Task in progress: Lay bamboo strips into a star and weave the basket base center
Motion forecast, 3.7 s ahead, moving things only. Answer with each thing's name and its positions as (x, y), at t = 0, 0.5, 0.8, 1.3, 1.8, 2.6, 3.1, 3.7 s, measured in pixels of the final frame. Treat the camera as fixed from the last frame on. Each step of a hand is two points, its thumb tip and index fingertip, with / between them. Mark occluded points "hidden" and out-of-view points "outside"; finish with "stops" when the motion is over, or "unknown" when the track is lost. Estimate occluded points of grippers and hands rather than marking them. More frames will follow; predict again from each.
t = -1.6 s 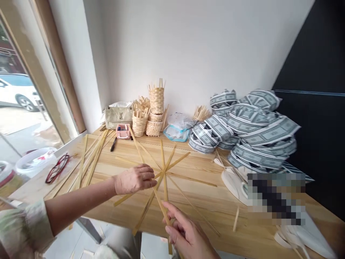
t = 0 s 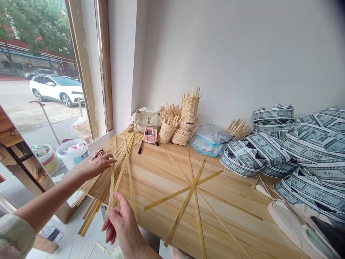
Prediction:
wide bamboo strip: (113, 178) (110, 176) (123, 183) (126, 177) (122, 177) (121, 176) stops
left hand: (110, 162)/(117, 162) (110, 152)/(118, 149) (120, 160)/(128, 158) (114, 180)/(114, 181) (108, 225)/(110, 219) (90, 184)/(99, 179) (90, 179)/(97, 176) (83, 192)/(87, 188)
right hand: (108, 207)/(112, 195) (126, 196)/(118, 202) (124, 198)/(117, 202) (123, 199)/(121, 200) (120, 202)/(116, 201) (115, 203)/(117, 190) (115, 201)/(118, 187) (110, 195)/(109, 189)

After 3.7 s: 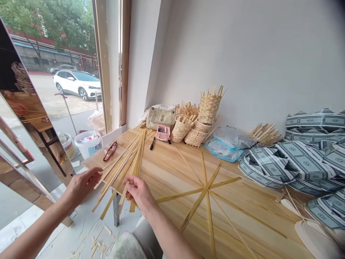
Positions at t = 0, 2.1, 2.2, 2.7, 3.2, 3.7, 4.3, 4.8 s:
wide bamboo strip: (133, 168) (234, 218) (252, 222) (201, 211) (134, 170) (123, 169) (127, 173) (123, 174)
left hand: (102, 177)/(104, 174) (198, 173)/(208, 177) (206, 175)/(214, 178) (163, 138)/(173, 133) (107, 198)/(108, 194) (112, 209)/(113, 209) (117, 206)/(118, 195) (114, 201)/(118, 192)

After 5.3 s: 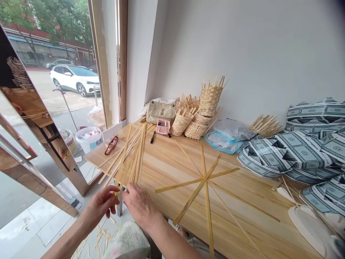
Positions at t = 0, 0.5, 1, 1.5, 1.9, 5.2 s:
wide bamboo strip: (122, 163) (122, 164) (163, 144) stops
bamboo strip: hidden hidden (132, 161) (130, 162) (131, 159) (224, 170)
left hand: (120, 195)/(120, 192) (116, 193)/(118, 189) (133, 176)/(133, 171) (130, 171)/(130, 170) (126, 168)/(127, 168) (221, 167)/(224, 169)
right hand: (128, 199)/(124, 201) (130, 198)/(127, 195) (132, 193)/(128, 186) (130, 180)/(131, 178) (135, 179)/(133, 178) (260, 209)/(241, 190)

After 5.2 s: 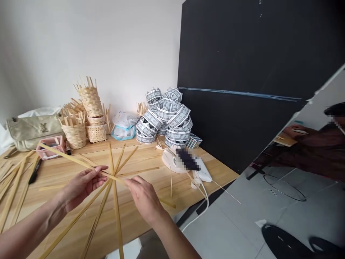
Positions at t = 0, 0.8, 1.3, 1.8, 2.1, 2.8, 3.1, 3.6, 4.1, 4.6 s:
bamboo strip: (103, 173) (115, 178) (112, 178) (113, 177) stops
left hand: (102, 172)/(106, 171) (83, 209)/(93, 207) (91, 187)/(101, 181) (99, 186)/(110, 181) (101, 188)/(113, 181) (106, 186)/(114, 179) (113, 188)/(116, 179) (114, 189)/(117, 179) (114, 189)/(117, 179) (114, 190)/(120, 179)
right hand: (132, 186)/(119, 181) (136, 182)/(127, 181) (132, 180)/(123, 180) (131, 179)/(124, 179) (131, 179)/(123, 180) (130, 180)/(123, 180) (131, 179)/(123, 179) (133, 193)/(126, 194) (134, 187)/(133, 178) (135, 180)/(134, 173)

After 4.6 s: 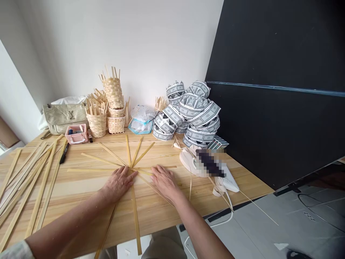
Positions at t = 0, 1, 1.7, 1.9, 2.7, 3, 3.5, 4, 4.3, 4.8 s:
left hand: (132, 181)/(138, 172) (132, 181)/(138, 173) (133, 184)/(138, 174) (133, 184)/(138, 174) (131, 181)/(132, 172) (130, 178)/(131, 171) (101, 197)/(109, 184) (98, 192)/(109, 189) (96, 191)/(110, 187) (95, 189)/(110, 185)
right hand: (152, 175)/(151, 168) (150, 174)/(150, 166) (151, 176)/(151, 168) (150, 173)/(150, 167) (136, 173)/(129, 166) (132, 174)/(127, 169) stops

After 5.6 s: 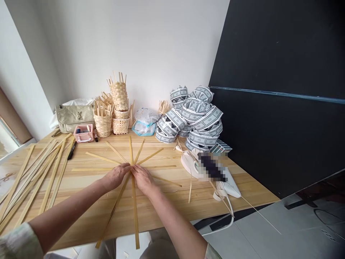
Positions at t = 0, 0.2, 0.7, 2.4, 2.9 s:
left hand: (123, 173)/(135, 170) (127, 174)/(136, 169) (128, 178)/(136, 170) stops
right hand: (135, 173)/(130, 167) (135, 173)/(130, 168) (135, 173)/(130, 168) (149, 176)/(141, 172) (151, 175)/(142, 172)

